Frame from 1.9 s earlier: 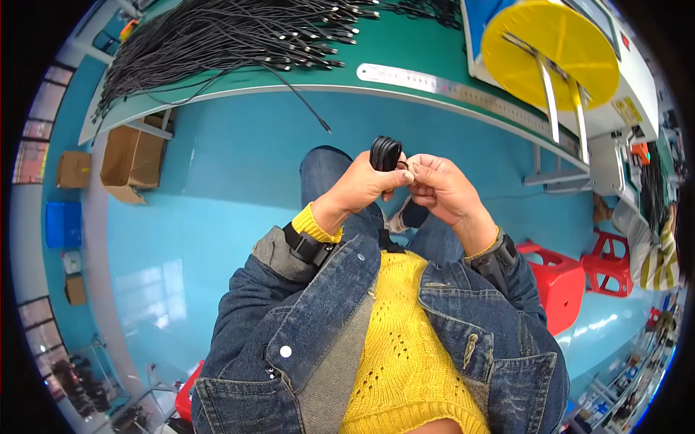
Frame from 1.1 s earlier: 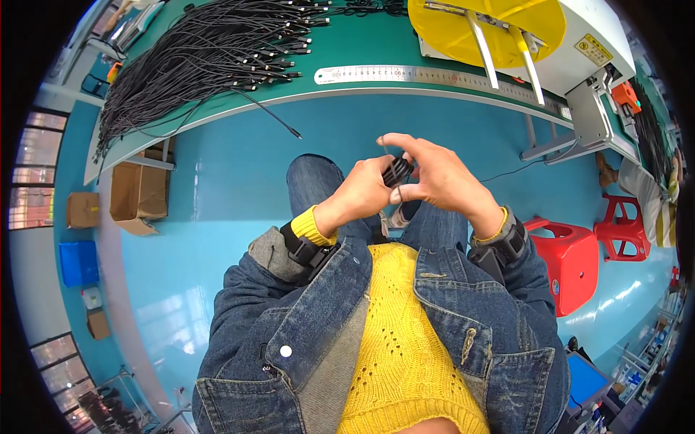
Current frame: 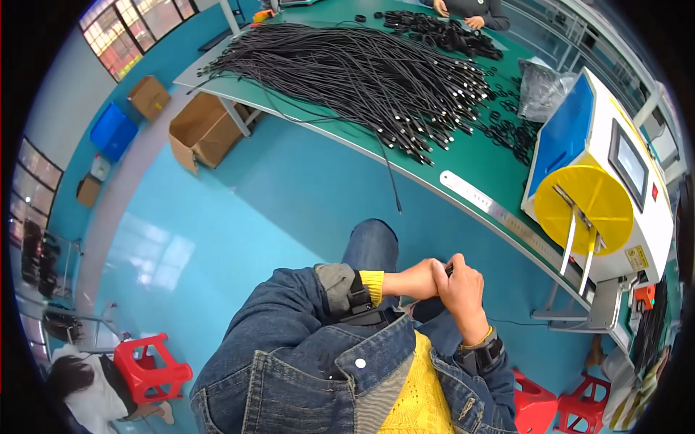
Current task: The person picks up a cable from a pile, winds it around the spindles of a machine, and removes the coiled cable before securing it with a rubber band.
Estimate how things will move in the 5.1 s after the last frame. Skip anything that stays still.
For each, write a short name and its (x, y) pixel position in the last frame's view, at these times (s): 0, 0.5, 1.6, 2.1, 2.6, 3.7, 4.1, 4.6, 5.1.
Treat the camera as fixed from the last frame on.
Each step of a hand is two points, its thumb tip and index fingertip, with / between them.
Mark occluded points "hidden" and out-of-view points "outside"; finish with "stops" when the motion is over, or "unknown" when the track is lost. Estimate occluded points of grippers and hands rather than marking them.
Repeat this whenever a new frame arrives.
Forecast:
black cable: (447, 271) (418, 31) hidden hidden hidden hidden hidden hidden hidden
black cable: (342, 119) hidden (374, 103) (375, 47) (355, 190) (533, 189) (530, 195) (554, 230) (576, 262)
left hand: (448, 290)/(443, 283) (407, 43)/(411, 43) (374, 104)/(367, 101) (378, 52)/(375, 54) (416, 236)/(419, 230) (563, 206)/(564, 202) (556, 213)/(559, 205) (551, 236)/(562, 224) (567, 258)/(582, 244)
right hand: (434, 268)/(451, 268) (435, 300)/(437, 301) (430, 304)/(434, 304) (423, 301)/(427, 300) (484, 282)/(481, 275) (586, 240)/(587, 239) (547, 281)/(547, 281) (509, 302)/(507, 302) (514, 304)/(510, 304)

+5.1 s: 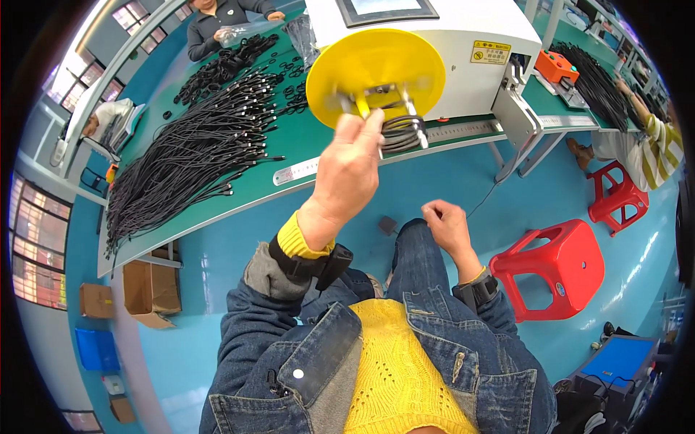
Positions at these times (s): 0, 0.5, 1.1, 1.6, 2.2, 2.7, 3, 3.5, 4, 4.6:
black cable: (400, 132) (405, 123) (398, 124) (409, 132) (384, 239) (363, 255) (369, 267) (356, 266) (304, 254) (283, 251)
left hand: (384, 140)/(384, 115) (403, 134)/(395, 113) (390, 139)/(375, 98) (399, 143)/(389, 133) (384, 237)/(378, 228) (376, 243)/(378, 257) (384, 278)/(377, 283) (369, 275)/(364, 281) (318, 257)/(319, 260) (295, 250)/(298, 248)
right hand: (428, 207)/(427, 210) (409, 149)/(417, 145) (400, 148)/(419, 89) (403, 142)/(420, 118) (392, 222)/(395, 214) (369, 241)/(369, 234) (376, 256)/(373, 250) (362, 261)/(356, 256) (302, 163)/(298, 155) (284, 167)/(288, 173)

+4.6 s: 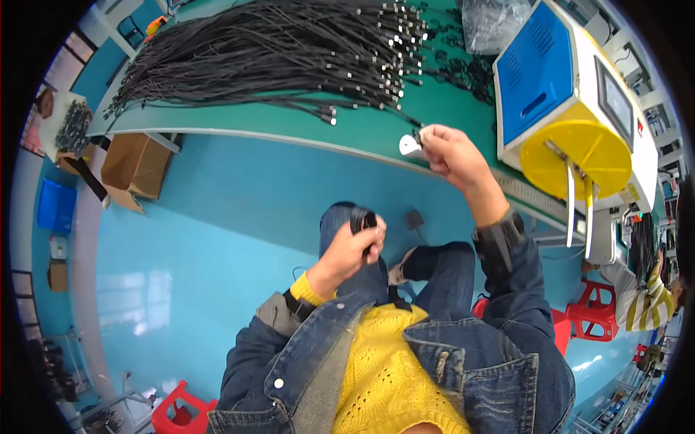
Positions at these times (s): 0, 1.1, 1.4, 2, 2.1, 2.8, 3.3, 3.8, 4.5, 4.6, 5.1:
black cable: (363, 224) (422, 242) (423, 263) (408, 253) (409, 253) (403, 252) (418, 252) (411, 68) hidden hidden hidden
black cable: hidden hidden hidden hidden hidden hidden hidden hidden (252, 57) (269, 63) (400, 235)
black rubber band: (418, 137) (434, 279) (450, 258) (410, 249) (411, 248) (404, 250) hidden hidden hidden hidden hidden
left hand: (380, 231)/(382, 230) (434, 256)/(430, 256) (432, 281)/(428, 277) (416, 236)/(428, 251) (410, 226)/(430, 247) (401, 223)/(418, 248) (426, 278)/(423, 263) (401, 108)/(396, 102) (280, 58)/(277, 53) (303, 67)/(304, 59) (514, 299)/(507, 290)
right hand: (420, 136)/(418, 144) (445, 282)/(437, 283) (453, 269)/(447, 251) (453, 245)/(448, 248) (455, 236)/(450, 241) (439, 228)/(431, 240) (403, 251)/(416, 246) (424, 253)/(418, 265) (417, 264)/(418, 269) (428, 256)/(427, 260) (552, 293)/(566, 287)

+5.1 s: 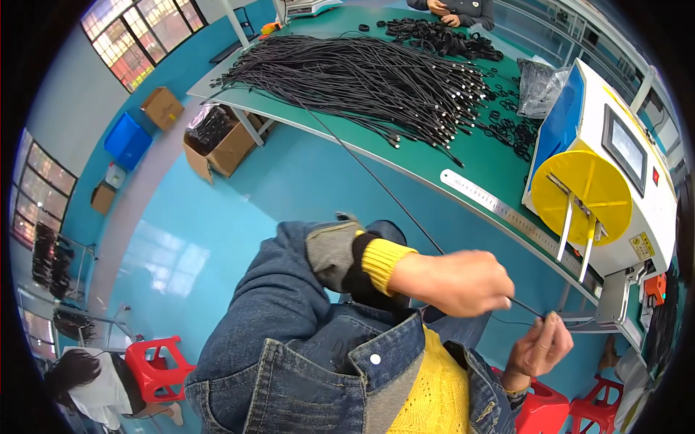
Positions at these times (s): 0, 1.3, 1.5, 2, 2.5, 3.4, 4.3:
black cable: (418, 226) (549, 197) (550, 200) (530, 201) (573, 228) (582, 241) (574, 247)
left hand: (501, 304)/(496, 296) (569, 214)/(571, 209) (566, 211)/(568, 205) (553, 211)/(560, 202) (555, 226)/(565, 214) (575, 259)/(590, 249) (569, 253)/(574, 227)
right hand: (543, 319)/(558, 314) (585, 234)/(588, 235) (579, 245)/(581, 246) (521, 296)/(521, 297) (516, 298)/(515, 300) (568, 266)/(571, 267) (557, 253)/(589, 236)

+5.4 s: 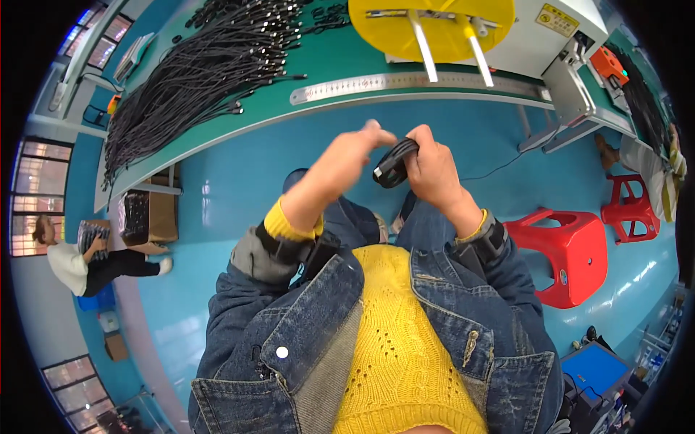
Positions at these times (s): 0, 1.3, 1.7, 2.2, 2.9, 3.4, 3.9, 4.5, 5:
black cable: (395, 163) (356, 184) (306, 171) (292, 189) (318, 189) (315, 192) (306, 120) (290, 60) (322, 61)
black rubber band: hidden hidden hidden hidden hidden hidden (351, 103) (330, 64) (335, 55)
bunch of black rubber bands: hidden hidden hidden (361, 5) (365, 53) (359, 50) (364, 49) stops
left hand: (399, 153)/(390, 146) (366, 202)/(365, 204) (322, 179)/(322, 171) (306, 193)/(307, 188) (328, 200)/(332, 195) (328, 200)/(330, 196) (324, 118)/(331, 112) (313, 56)/(314, 61) (329, 62)/(324, 53)
right hand: (403, 147)/(411, 139) (362, 181)/(356, 175) (337, 33)/(342, 16) (361, 6)/(365, 5) (367, 43)/(364, 40) (352, 49)/(351, 48) (352, 102)/(352, 106) (339, 68)/(337, 65) (335, 50)/(336, 57)

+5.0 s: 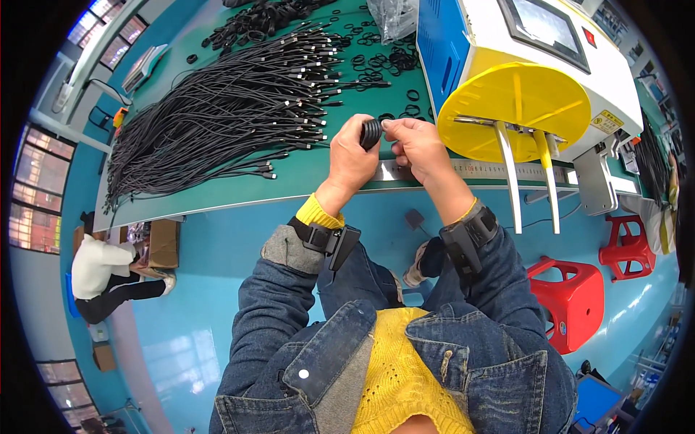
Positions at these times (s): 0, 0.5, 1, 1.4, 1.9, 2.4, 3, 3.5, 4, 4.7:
black cable: (370, 133) (359, 125) (371, 116) (376, 160) (390, 238) (417, 264) (414, 253) (398, 243) hidden hidden
black cable: hidden hidden hidden hidden hidden hidden hidden hidden (218, 91) (237, 207)
black rubber band: (384, 128) (384, 126) (417, 160) (424, 196) (418, 254) (423, 255) (416, 250) hidden hidden hidden
left hand: (377, 135)/(373, 125) (381, 128)/(379, 135) (380, 121)/(376, 123) (396, 172)/(399, 166) (408, 246)/(410, 249) (427, 282)/(424, 279) (423, 284)/(425, 264) (410, 260)/(405, 257) (220, 94)/(220, 87) (304, 204)/(309, 193)
right hand: (385, 123)/(384, 129) (386, 125)/(387, 129) (416, 163)/(418, 169) (426, 200)/(427, 204) (427, 258)/(424, 260) (434, 269)/(423, 241) (433, 251)/(436, 245) (410, 254)/(418, 250) (430, 274)/(433, 274) (451, 252)/(447, 252)

